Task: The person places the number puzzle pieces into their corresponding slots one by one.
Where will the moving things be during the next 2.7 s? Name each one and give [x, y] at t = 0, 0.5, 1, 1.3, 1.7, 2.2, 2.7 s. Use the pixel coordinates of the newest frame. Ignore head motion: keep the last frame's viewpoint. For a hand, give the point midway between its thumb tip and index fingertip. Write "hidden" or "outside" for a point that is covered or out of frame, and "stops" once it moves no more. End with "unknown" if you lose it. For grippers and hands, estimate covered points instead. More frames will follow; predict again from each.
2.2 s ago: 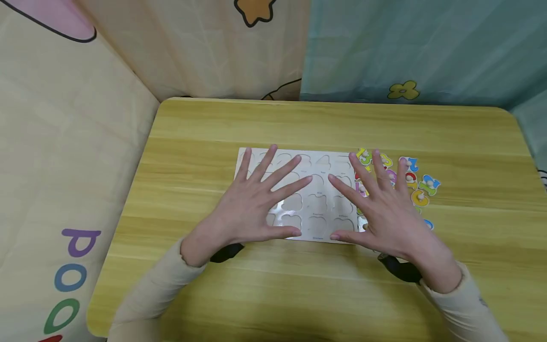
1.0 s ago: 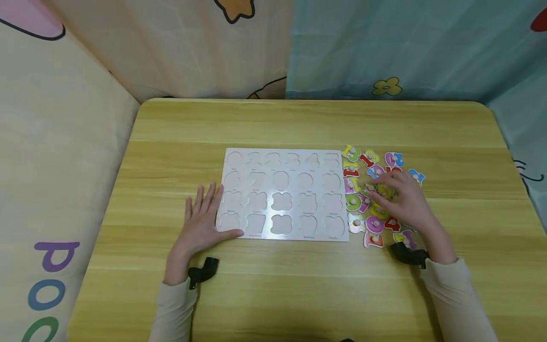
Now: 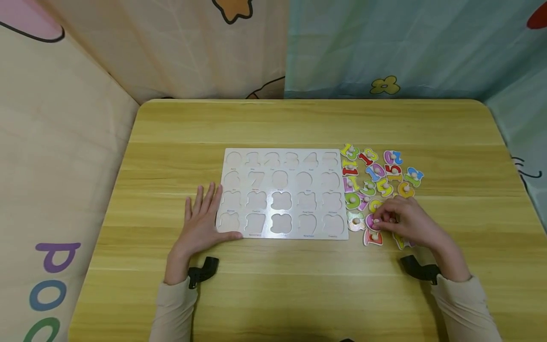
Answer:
pink number 0 puzzle piece: [373, 222] [357, 210] [268, 173] [240, 161] [232, 159] stops
right hand: [375, 227] [359, 214] [268, 173] [237, 161] [229, 159] [229, 159] [234, 155]

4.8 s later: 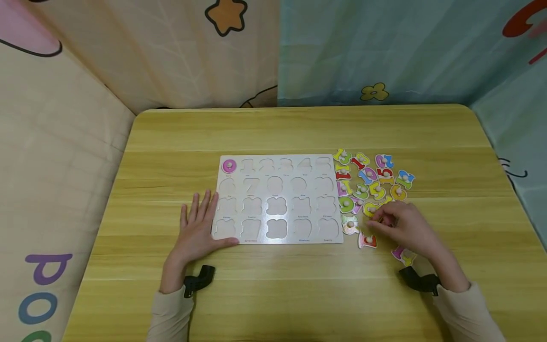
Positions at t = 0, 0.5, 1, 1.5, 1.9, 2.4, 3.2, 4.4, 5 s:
orange number 1 puzzle piece: [368, 241] [365, 240] [365, 237] [305, 199] [255, 170] [247, 168] stops
right hand: [372, 227] [370, 244] [366, 238] [304, 201] [253, 172] [244, 168] [244, 169] [259, 178] [295, 181]

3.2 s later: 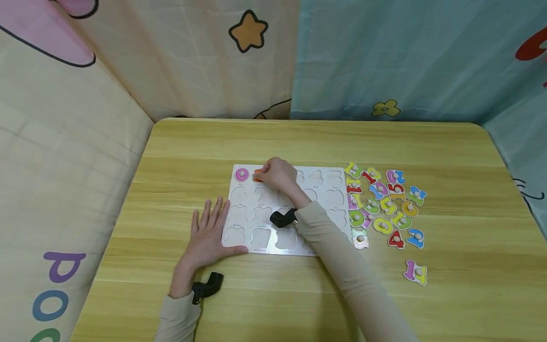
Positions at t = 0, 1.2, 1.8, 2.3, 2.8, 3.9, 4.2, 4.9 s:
blue number 2 puzzle piece: [415, 238] [415, 238] [415, 238] [415, 238] [415, 238] [417, 237] [398, 220] [292, 183]
right hand: [256, 177] [271, 186] [307, 190] [353, 183] [410, 219] [419, 237] [399, 221] [292, 183]

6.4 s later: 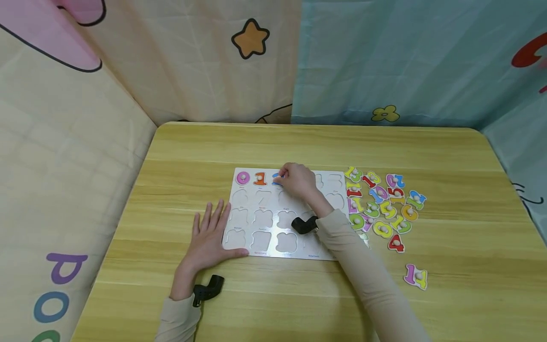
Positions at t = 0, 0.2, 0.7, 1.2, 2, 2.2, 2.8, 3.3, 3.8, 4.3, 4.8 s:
green number 3 puzzle piece: [372, 210] [372, 210] [372, 210] [371, 209] [371, 209] [371, 208] [357, 199] [307, 187] [297, 181] stops
right hand: [275, 179] [276, 179] [290, 179] [350, 186] [372, 210] [372, 211] [357, 199] [307, 187] [297, 182] stops

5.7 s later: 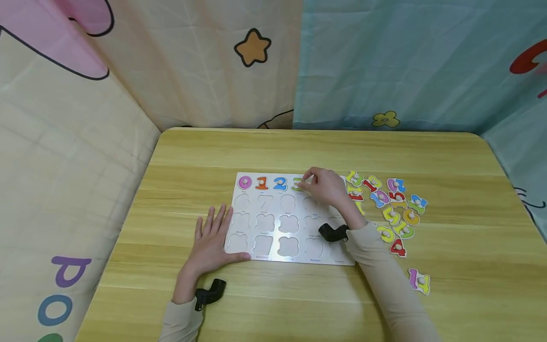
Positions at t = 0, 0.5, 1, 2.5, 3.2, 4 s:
red number 4 puzzle piece: [397, 248] [397, 248] [397, 248] [400, 246] [335, 195] [316, 186]
right hand: [300, 183] [347, 184] [390, 206] [397, 247] [335, 195] [315, 187]

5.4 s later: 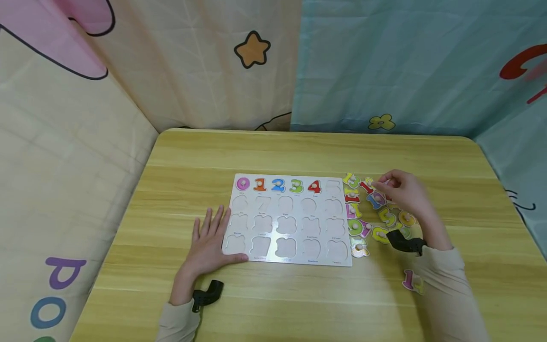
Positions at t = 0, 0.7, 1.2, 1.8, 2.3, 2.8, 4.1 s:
yellow number 5 puzzle piece: [387, 217] [387, 216] [386, 216] [358, 197] [332, 188] stops
right hand: [377, 185] [391, 214] [388, 218] [362, 198] [335, 189] [334, 190] [389, 204]

